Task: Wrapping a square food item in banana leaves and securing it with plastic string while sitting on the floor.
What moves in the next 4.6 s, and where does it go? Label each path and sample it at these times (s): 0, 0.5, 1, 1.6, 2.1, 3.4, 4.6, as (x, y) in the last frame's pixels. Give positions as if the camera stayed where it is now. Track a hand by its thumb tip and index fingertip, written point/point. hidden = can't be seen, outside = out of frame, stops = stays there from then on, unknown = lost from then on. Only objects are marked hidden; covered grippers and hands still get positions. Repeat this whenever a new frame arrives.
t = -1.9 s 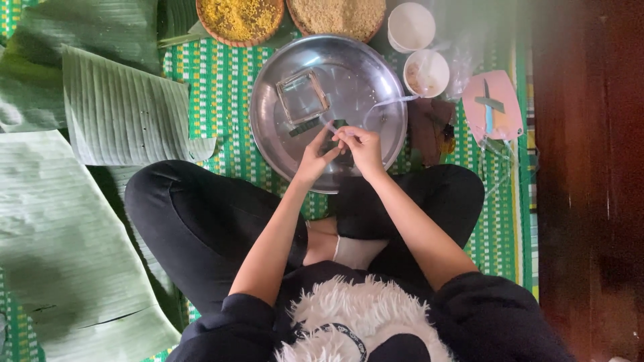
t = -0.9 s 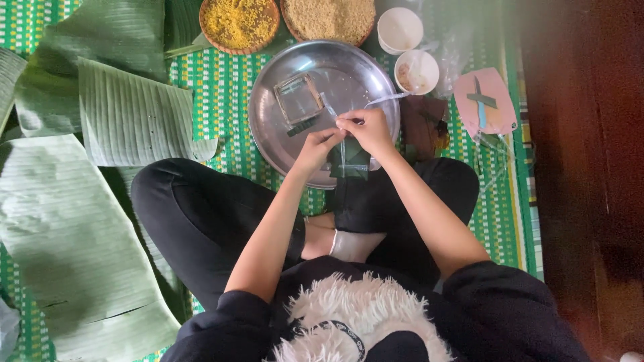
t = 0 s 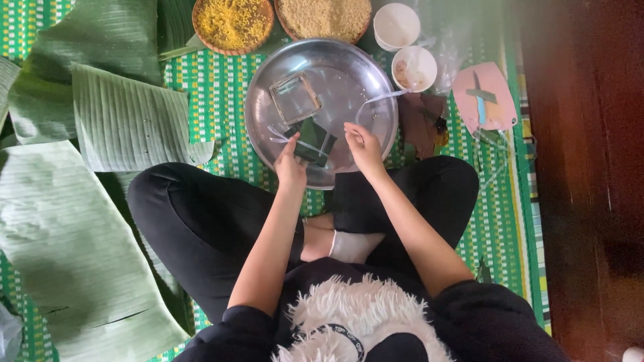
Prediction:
square banana leaf parcel: (313, 142) (316, 142) (329, 142) (348, 151) (349, 154) (341, 150) (336, 149)
white plastic string: (305, 147) (295, 129) (325, 122) (357, 128) (353, 127) (347, 140) (335, 148)
left hand: (292, 136)/(297, 131) (304, 133)/(307, 129) (327, 126)/(327, 126) (358, 125)/(360, 124) (351, 123)/(348, 123) (340, 142)/(339, 143) (333, 146)/(336, 137)
right hand: (348, 133)/(346, 124) (312, 150)/(317, 125) (324, 147)/(334, 125) (362, 131)/(361, 127) (362, 137)/(360, 139) (346, 142)/(346, 141) (343, 147)/(345, 148)

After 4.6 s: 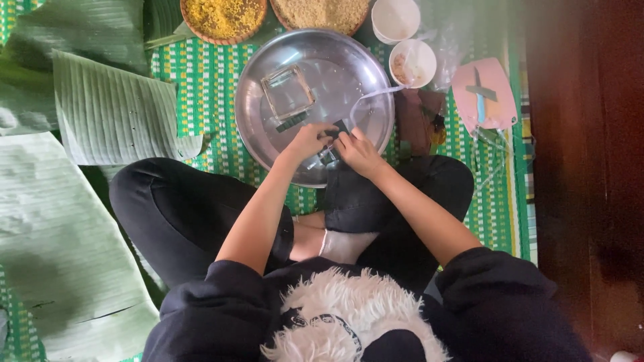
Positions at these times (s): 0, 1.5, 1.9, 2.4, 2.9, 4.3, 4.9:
left hand: (329, 140)/(332, 131) (317, 138)/(316, 140) (319, 142)/(324, 143) (313, 156)/(330, 160) (308, 143)/(319, 146) (311, 138)/(320, 141) (325, 133)/(316, 131)
right hand: (339, 141)/(340, 142) (341, 137)/(341, 138) (339, 119)/(335, 119) (345, 130)/(341, 127) (346, 141)/(341, 136) (335, 144)/(345, 134) (339, 140)/(358, 142)

